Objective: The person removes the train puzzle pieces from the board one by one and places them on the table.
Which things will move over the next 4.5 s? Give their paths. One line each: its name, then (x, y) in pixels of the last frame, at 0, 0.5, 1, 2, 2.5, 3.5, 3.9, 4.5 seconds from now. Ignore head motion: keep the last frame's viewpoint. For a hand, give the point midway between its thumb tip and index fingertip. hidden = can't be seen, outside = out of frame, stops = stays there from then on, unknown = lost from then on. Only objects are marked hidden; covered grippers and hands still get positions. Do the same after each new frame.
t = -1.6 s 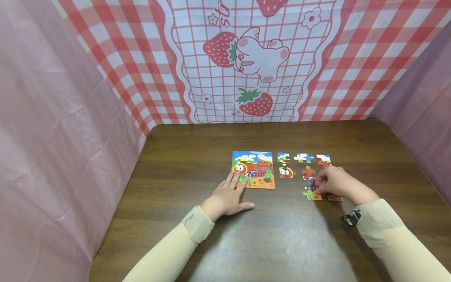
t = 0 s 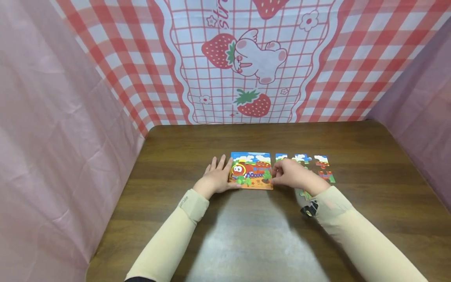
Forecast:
puzzle corner piece with green cactus: (239, 182) (239, 182) (238, 181) (238, 180) (242, 180) (280, 183) (285, 189) hidden
right hand: (276, 179) (251, 175) (244, 178) (243, 177) (249, 173) (286, 178) (291, 184) unknown

